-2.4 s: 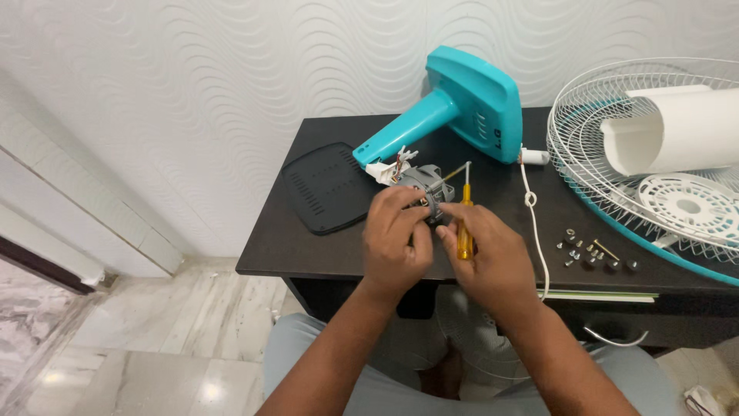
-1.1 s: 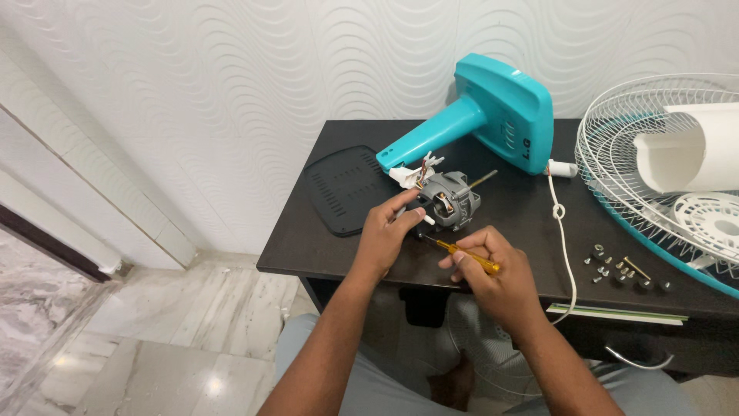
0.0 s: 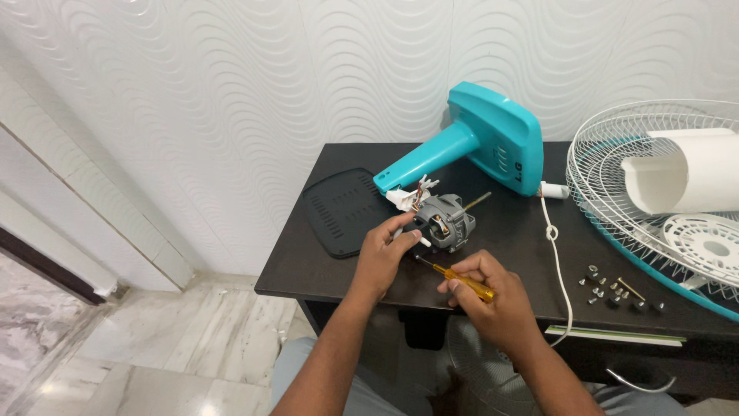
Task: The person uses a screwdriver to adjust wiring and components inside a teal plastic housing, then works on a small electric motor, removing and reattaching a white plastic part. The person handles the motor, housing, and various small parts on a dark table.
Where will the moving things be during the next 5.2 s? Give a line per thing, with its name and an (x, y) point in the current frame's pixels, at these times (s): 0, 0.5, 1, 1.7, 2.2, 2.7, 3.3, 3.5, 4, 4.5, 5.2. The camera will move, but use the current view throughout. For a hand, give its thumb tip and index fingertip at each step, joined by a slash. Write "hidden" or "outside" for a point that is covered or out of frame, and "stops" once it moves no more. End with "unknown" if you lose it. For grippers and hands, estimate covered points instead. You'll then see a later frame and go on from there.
right hand: (453, 281)/(456, 274) (454, 280)/(453, 275) (461, 270)/(455, 276) (465, 267)/(456, 283) (468, 264)/(459, 280) (466, 269)/(462, 275) (462, 277)/(458, 269) (462, 270)/(464, 275) (461, 277)/(462, 267) (467, 267)/(468, 273) (459, 278)/(459, 266)

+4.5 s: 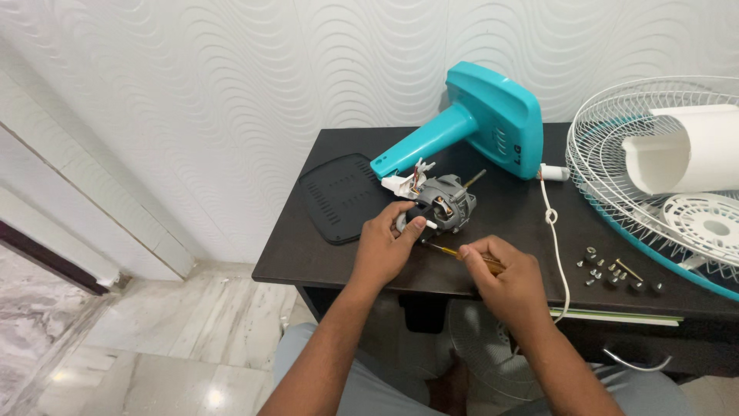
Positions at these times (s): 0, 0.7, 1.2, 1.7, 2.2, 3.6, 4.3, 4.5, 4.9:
left hand: (425, 219)/(414, 206) (426, 219)/(414, 207) (427, 218)/(416, 205) (427, 216)/(415, 205) (426, 220)/(417, 208) (425, 250)/(428, 233) (427, 250)/(426, 242) stops
right hand: (465, 252)/(467, 258) (457, 263)/(457, 251) (459, 260)/(459, 250) (459, 260)/(458, 249) (460, 263)/(461, 256) (457, 265)/(463, 254) (458, 268)/(460, 256) stops

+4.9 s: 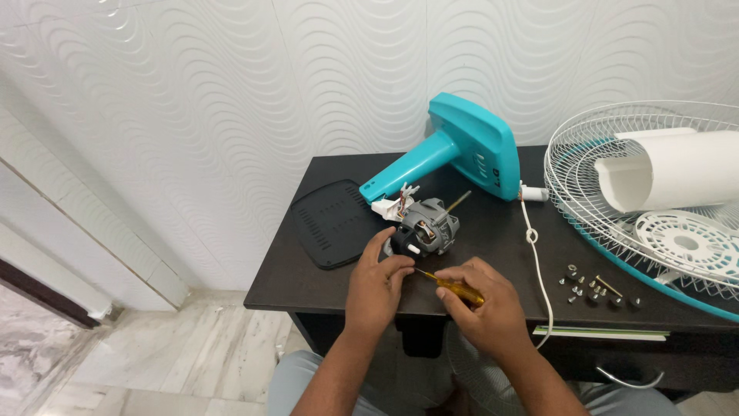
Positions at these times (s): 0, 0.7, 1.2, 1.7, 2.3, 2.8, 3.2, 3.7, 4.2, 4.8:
yellow-handled screwdriver: (450, 287) (450, 283) (451, 285) (450, 286) (463, 266) (459, 263) (458, 266) (464, 263) (528, 264) (592, 275)
small silver screw: (413, 268) (415, 269) (417, 269) (415, 270) hidden hidden hidden (430, 270) (492, 272) (552, 285)
left hand: (411, 270)/(410, 262) (412, 271)/(413, 265) (414, 272)/(413, 264) (413, 274)/(412, 266) (414, 271)/(412, 265) (416, 272)/(417, 266) (421, 275)/(420, 269) (425, 273)/(423, 265) (484, 276)/(486, 267) (547, 276)/(556, 289)
right hand: (440, 291)/(439, 275) (444, 282)/(442, 280) (443, 282)/(441, 276) (442, 284)/(438, 278) (460, 278)/(455, 258) (454, 274)/(444, 258) (442, 288)/(438, 274) (443, 286)/(439, 274) (495, 289)/(504, 275) (554, 295)/(563, 287)

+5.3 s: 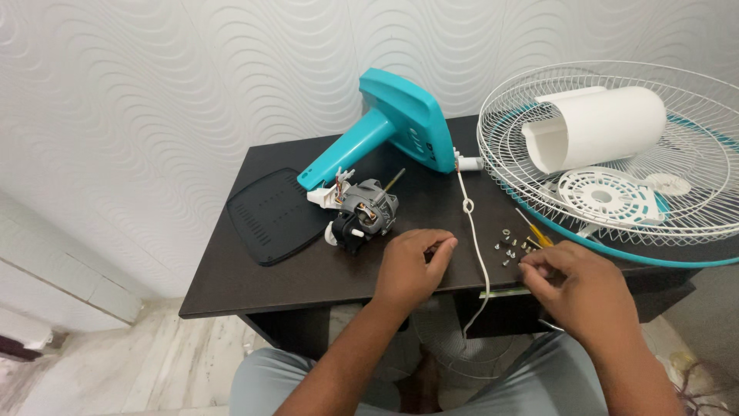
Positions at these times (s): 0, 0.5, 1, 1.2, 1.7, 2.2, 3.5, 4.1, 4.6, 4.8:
yellow-handled screwdriver: (544, 242) (535, 241) (537, 239) (531, 233) (437, 241) (393, 213) (391, 207) (395, 209) (389, 210) (387, 212)
small black plastic gearbox cover: (350, 232) (350, 232) (350, 232) (350, 232) (352, 235) (354, 237) (357, 238) (361, 239) stops
left hand: (454, 242)/(451, 236) (455, 249)/(453, 244) (453, 248)/(453, 242) (451, 248)/(451, 242) (352, 248)/(360, 237) (333, 224)/(337, 217) (339, 225)/(345, 218) stops
right hand: (525, 272)/(528, 264) (521, 273)/(522, 267) (517, 268)/(522, 257) (508, 262)/(509, 246) (419, 264)/(417, 238) (349, 260)/(362, 217) (352, 261)/(359, 210) (354, 257)/(363, 210) (356, 264)/(358, 214) (360, 265)/(360, 217)

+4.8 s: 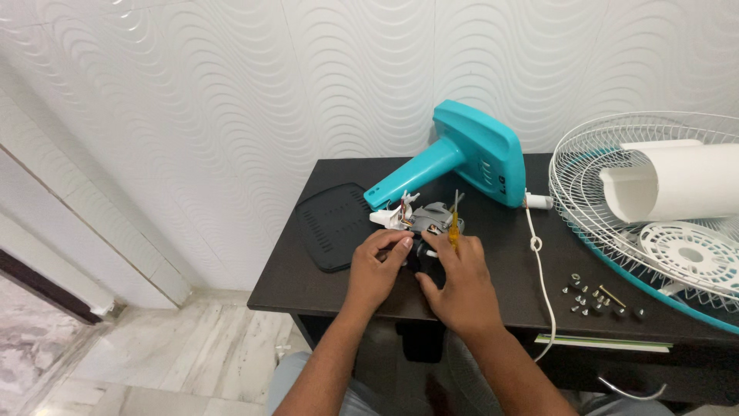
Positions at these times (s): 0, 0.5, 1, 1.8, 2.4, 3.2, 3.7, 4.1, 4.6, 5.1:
yellow-handled screwdriver: (454, 233) (455, 231) (470, 234) (491, 238) (495, 242) (495, 240) (496, 243) (500, 244) (485, 248) (488, 244)
small black plastic gearbox cover: (427, 257) (428, 257) (440, 259) (463, 256) (461, 264) (470, 265) (492, 256) (512, 248) stops
right hand: (420, 281)/(427, 234) (421, 279)/(428, 231) (425, 274)/(438, 231) (448, 260)/(462, 232) (469, 260)/(469, 236) (456, 277)/(471, 239) (462, 275)/(469, 249) (458, 271)/(476, 242) (458, 272)/(464, 245) (450, 269)/(474, 237)

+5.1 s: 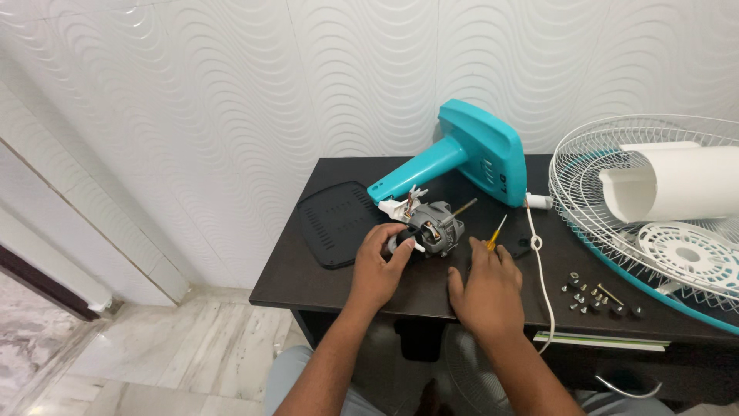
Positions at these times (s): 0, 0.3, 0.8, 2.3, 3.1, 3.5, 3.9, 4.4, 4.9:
yellow-handled screwdriver: (491, 245) (481, 250) (472, 256) (476, 234) (486, 234) (473, 236) (483, 233) stops
right hand: (453, 269)/(477, 238) (459, 270)/(468, 242) (454, 258)/(465, 239) (444, 249)/(446, 245) (450, 245)/(453, 244) (444, 250)/(444, 238) (451, 246)/(452, 243) stops

